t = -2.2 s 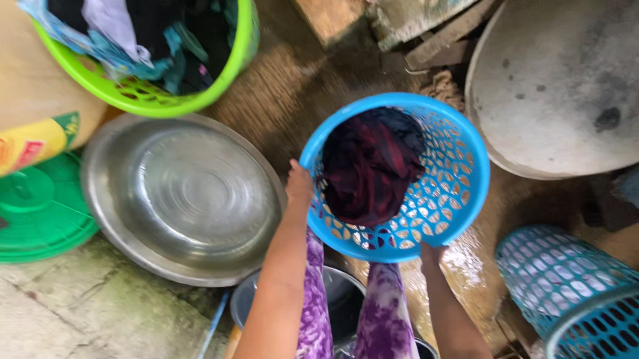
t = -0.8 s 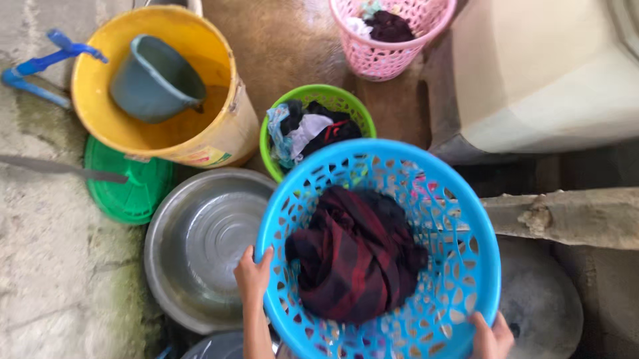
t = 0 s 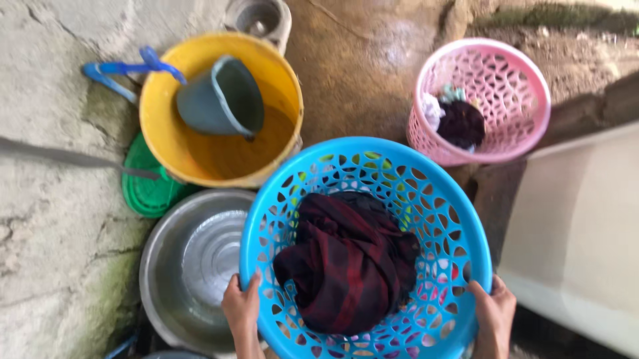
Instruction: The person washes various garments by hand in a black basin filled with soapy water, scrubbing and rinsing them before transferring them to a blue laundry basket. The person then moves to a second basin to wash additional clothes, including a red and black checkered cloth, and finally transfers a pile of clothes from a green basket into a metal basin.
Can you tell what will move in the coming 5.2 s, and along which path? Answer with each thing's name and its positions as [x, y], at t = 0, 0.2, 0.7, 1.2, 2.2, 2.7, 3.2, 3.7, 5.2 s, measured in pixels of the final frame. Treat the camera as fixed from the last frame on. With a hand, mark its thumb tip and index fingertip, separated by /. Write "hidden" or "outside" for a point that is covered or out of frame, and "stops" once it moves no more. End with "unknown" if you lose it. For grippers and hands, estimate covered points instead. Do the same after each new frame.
blue laundry basket with dark red checkered cloth: [365, 254] [368, 218] [393, 135] [366, 27] [352, 114] stops
bunch of light blue, white and black clothes: [332, 187] [332, 187] [332, 187] [332, 187] [332, 187] [332, 187] [338, 196] [343, 214] [226, 267]
left hand: [257, 270]/[249, 278] [261, 241]/[255, 249] [295, 142]/[286, 150] [323, 79]/[313, 82] [331, 157]/[320, 151] [319, 239]/[307, 216] [312, 249]/[308, 220] [345, 223]/[322, 204] [335, 223]/[312, 221]
right hand: [470, 285]/[474, 276] [476, 255]/[479, 250] [492, 167]/[492, 167] [438, 30]/[437, 21] [362, 144]/[357, 127] [330, 210]/[320, 186] [339, 205]/[328, 191] [345, 221]/[341, 210] [326, 207]/[324, 173]

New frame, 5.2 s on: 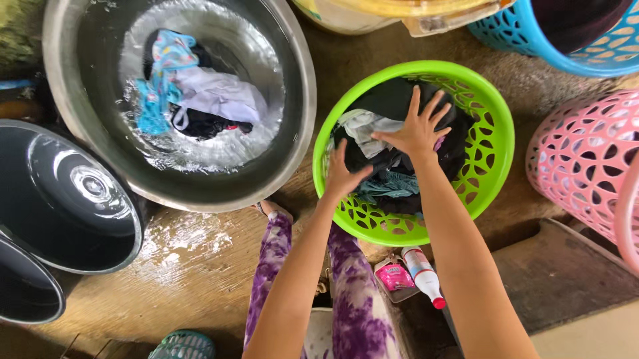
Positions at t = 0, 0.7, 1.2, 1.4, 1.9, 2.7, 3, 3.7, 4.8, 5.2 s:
bunch of black and grey garments: [384, 125] [367, 172] [317, 232] [282, 241] [207, 99] [238, 76] [198, 9] stops
bunch of dark, navy and pink clothes: hidden [414, 142] [414, 142] [414, 142] [414, 142] [414, 142] [414, 142] [400, 138] [234, 127] [202, 106]
small purple garment: hidden hidden hidden hidden hidden hidden hidden hidden [317, 83] [293, 55]
left hand: [370, 168]/[342, 138] [360, 200]/[350, 181] [288, 294]/[272, 242] [238, 323]/[230, 283] [175, 167]/[118, 148] [286, 156]/[287, 158] [268, 133]/[228, 117] [408, 144]/[394, 114] [169, 185]/[154, 175] [224, 146]/[199, 117]
right hand: [376, 140]/[419, 92] [368, 228]/[373, 216] [376, 144]/[397, 130] [312, 165]/[337, 146] [255, 151]/[265, 124] [294, 192]/[294, 160] [366, 165]/[390, 142] [413, 158]/[449, 153] [246, 169]/[274, 138] [226, 151]/[223, 120]

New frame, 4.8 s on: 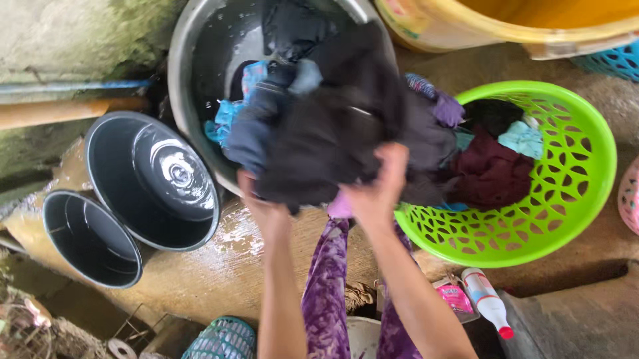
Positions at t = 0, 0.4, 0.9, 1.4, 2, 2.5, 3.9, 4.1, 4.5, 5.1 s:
bunch of dark, navy and pink clothes: [329, 135] [293, 113] [288, 114] [266, 111] stops
small purple garment: [437, 102] [419, 77] [419, 77] [419, 77] [408, 72] [389, 145] [289, 167] stops
bunch of maroon, teal and dark clothes: [489, 165] [489, 165] [489, 165] [489, 165] [489, 165] [489, 165] [489, 165] [489, 165] [489, 165] [471, 174]
left hand: [277, 179]/[265, 169] [309, 151]/[291, 123] [395, 159]/[392, 143] [356, 116]/[356, 98] [416, 97]/[411, 92] [393, 149]/[389, 146] [417, 185]/[426, 167] [450, 180]/[470, 153] [457, 159]/[480, 112] [453, 160]/[459, 141]
right hand: [346, 172]/[377, 148] [317, 155]/[321, 128] [400, 159]/[412, 144] [383, 119]/[383, 100] [429, 109]/[428, 109] [393, 146]/[400, 131] [423, 187]/[440, 175] [458, 183]/[487, 164] [493, 162]/[522, 122] [466, 187]/[495, 175]

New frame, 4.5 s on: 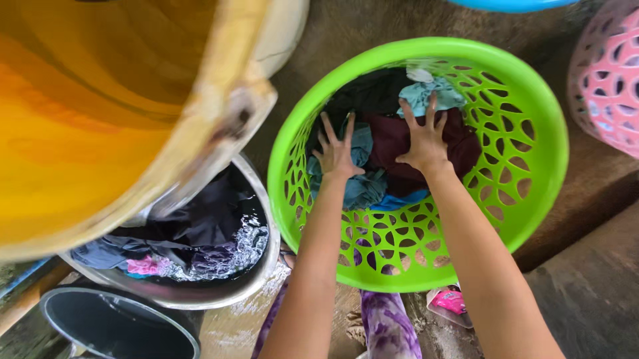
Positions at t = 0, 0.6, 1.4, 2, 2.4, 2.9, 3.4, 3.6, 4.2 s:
bunch of maroon, teal and dark clothes: [399, 150] [393, 173] [355, 238] [168, 258] [175, 241] stops
bunch of bright blue and black garments: [399, 201] [399, 201] [399, 201] [399, 201] [399, 201] [399, 201] [351, 177] [349, 188] [320, 217]
black and white speckled garment: hidden hidden hidden [235, 240] [213, 211] stops
left hand: [361, 174]/[351, 113] [361, 174]/[356, 149] outside [111, 320]/[38, 311] [268, 267]/[260, 236] [361, 172]/[374, 144] [342, 147]/[350, 118] [359, 179]/[350, 153] [322, 242]/[318, 230]
right hand: [398, 162]/[402, 101] [399, 186]/[422, 157] [396, 294]/[409, 258] [149, 316]/[134, 272] [279, 230]/[276, 214] [379, 175]/[382, 117] [399, 151]/[411, 115] [396, 160]/[412, 132] [373, 225]/[351, 211]

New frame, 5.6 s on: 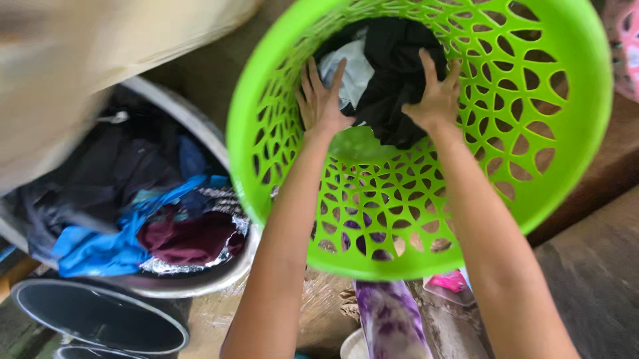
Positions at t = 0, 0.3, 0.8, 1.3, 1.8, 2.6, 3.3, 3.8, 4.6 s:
bunch of black and pale grey clothes: [377, 80] [372, 81] [362, 143] [375, 184] [397, 215] [136, 217] [114, 183] stops
small pink cloth: hidden hidden hidden hidden hidden hidden [310, 133] [341, 129] [364, 191]
left hand: [354, 122]/[343, 55] [351, 133]/[342, 85] [362, 158]/[349, 144] [351, 239]/[343, 209] [329, 261]/[333, 236] [77, 297]/[72, 284] [337, 154]/[337, 137] [335, 146]/[335, 121] [351, 185]/[356, 196]
right hand: [399, 112]/[420, 49] [392, 119]/[412, 66] [381, 166]/[380, 162] [449, 198]/[454, 164] [393, 246]/[388, 219] [119, 212]/[113, 190] [358, 151]/[359, 133] [372, 166]/[374, 152] [364, 181]/[363, 207]

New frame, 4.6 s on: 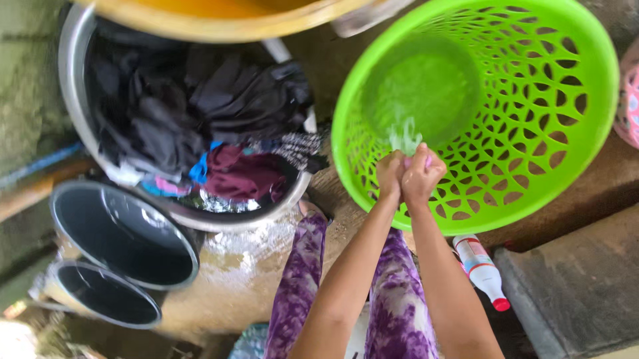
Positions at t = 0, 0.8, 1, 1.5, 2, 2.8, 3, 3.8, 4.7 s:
green laundry basket: [473, 115] [473, 115] [473, 115] [473, 115] [486, 123] [415, 129] [419, 163] [368, 155] [288, 251]
small pink cloth: [414, 158] [274, 157] [255, 160] [273, 160] [273, 160] [273, 160] [273, 160] hidden hidden
black and white speckled garment: [298, 150] [300, 146] [285, 153] [289, 157] [282, 175] [282, 175] [282, 175] hidden hidden
left hand: [398, 156]/[400, 166] [270, 172]/[253, 168] [271, 184]/[261, 168] [289, 189]/[288, 176] [367, 170]/[334, 137] [312, 196]/[303, 187] [307, 216]/[306, 208] [330, 251]/[332, 251] [330, 353]/[328, 347]
right hand: [422, 145]/[416, 166] [310, 166]/[312, 148] [282, 178]/[287, 166] [292, 185]/[287, 176] [416, 221]/[427, 210] [314, 248]/[328, 242] [287, 264]/[307, 257] [438, 218]/[444, 207] [310, 314]/[299, 282]

